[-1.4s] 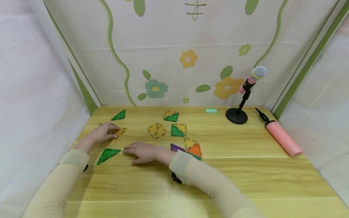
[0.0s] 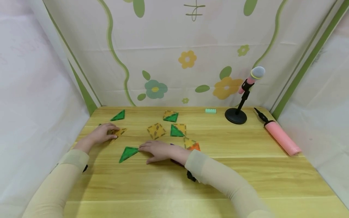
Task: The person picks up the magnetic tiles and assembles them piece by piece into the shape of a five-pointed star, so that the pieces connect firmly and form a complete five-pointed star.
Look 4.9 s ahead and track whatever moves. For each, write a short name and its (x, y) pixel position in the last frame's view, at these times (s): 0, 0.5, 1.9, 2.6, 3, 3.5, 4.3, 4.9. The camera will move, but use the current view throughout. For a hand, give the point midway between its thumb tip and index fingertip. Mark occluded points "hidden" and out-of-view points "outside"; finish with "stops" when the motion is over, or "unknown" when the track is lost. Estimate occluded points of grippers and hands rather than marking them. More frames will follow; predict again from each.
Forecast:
green triangular magnetic tile: (128, 153) (136, 152) (147, 154) (155, 154) stops
yellow triangular magnetic tile: (118, 132) (118, 132) (118, 132) (123, 136) (128, 141) (140, 148) (149, 152) (148, 154)
left hand: (116, 134) (116, 134) (116, 134) (120, 138) (127, 143) (141, 148) (150, 151) (131, 128)
right hand: (140, 158) (146, 155) (148, 160) (155, 158) stops

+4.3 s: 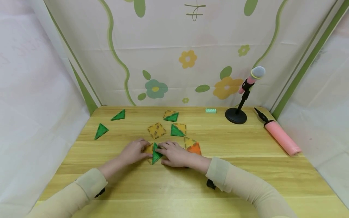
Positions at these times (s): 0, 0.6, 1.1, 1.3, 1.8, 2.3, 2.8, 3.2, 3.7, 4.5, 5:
green triangular magnetic tile: (120, 116) (120, 116) (122, 113) (121, 114) (125, 116) (128, 120) (131, 126) (135, 131) (138, 137) stops
left hand: (150, 151) (132, 127) (124, 123) (122, 123) (123, 124) (126, 128) (129, 134) (133, 140) (135, 144) (106, 131) (105, 131)

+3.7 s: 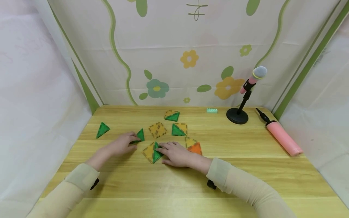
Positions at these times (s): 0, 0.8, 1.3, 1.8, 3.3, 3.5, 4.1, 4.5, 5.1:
green triangular magnetic tile: (103, 129) (106, 128) (106, 129) (108, 128) (113, 130) (113, 131) (121, 131) (127, 131) (133, 133)
left hand: (136, 143) (107, 130) (106, 130) (110, 131) (109, 129) (110, 130) (119, 130) (127, 130) (132, 132)
right hand: (158, 157) (149, 150) (142, 149) unknown

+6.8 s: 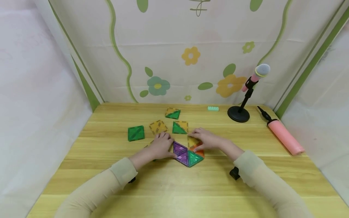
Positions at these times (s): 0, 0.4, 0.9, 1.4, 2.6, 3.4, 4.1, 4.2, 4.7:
five joined multicolored magnetic triangles: (188, 153) (189, 156) (189, 156) (189, 155) (189, 155) (188, 157) (186, 158) stops
left hand: (176, 149) (178, 150) (178, 148) (179, 143) (184, 144) (160, 142) (156, 148) (156, 148) (156, 144)
right hand: (190, 144) (191, 147) (193, 143) (195, 140) (190, 142) (188, 154) (186, 157) (186, 158) (184, 156)

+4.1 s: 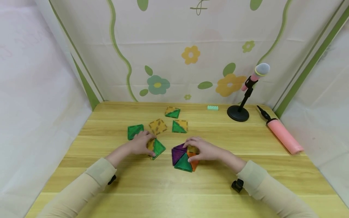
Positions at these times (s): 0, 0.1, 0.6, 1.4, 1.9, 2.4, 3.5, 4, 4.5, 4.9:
green triangular magnetic tile: (158, 148) (158, 148) (158, 149) (181, 137) (185, 141) (185, 144) (187, 146) (191, 148) (192, 151) (192, 152)
yellow triangular magnetic tile: (151, 145) (151, 145) (149, 151) (173, 138) (178, 142) (179, 145) (180, 143) (185, 144) (188, 146) (190, 148)
left hand: (155, 147) (155, 147) (156, 142) (176, 129) (177, 136) (178, 137) (135, 128) (135, 131) (134, 130) (134, 128)
right hand: (185, 156) (185, 157) (184, 154) (183, 133) (186, 137) (185, 140) (186, 153) (186, 155) stops

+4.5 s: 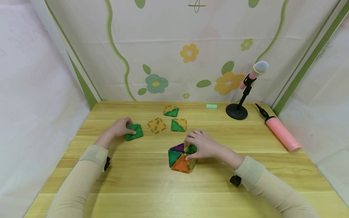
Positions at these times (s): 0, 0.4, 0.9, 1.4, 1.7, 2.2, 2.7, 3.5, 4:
green triangular magnetic tile: (191, 150) (191, 151) (194, 154) (195, 151) (195, 151) (195, 151) (195, 151) (195, 151) (196, 155)
green triangular magnetic tile: (137, 134) (136, 134) (143, 129) (162, 125) (176, 126) (182, 132) (182, 142) stops
green triangular magnetic tile: (131, 130) (131, 129) (138, 123) (156, 121) (169, 125) (175, 132) (175, 142) stops
left hand: (133, 130) (133, 127) (140, 121) (158, 118) (169, 120) (173, 127) (174, 135) (163, 123) (158, 121)
right hand: (185, 155) (184, 155) (184, 143) (180, 129) (181, 122) (185, 127) (184, 136) (182, 139) (181, 152)

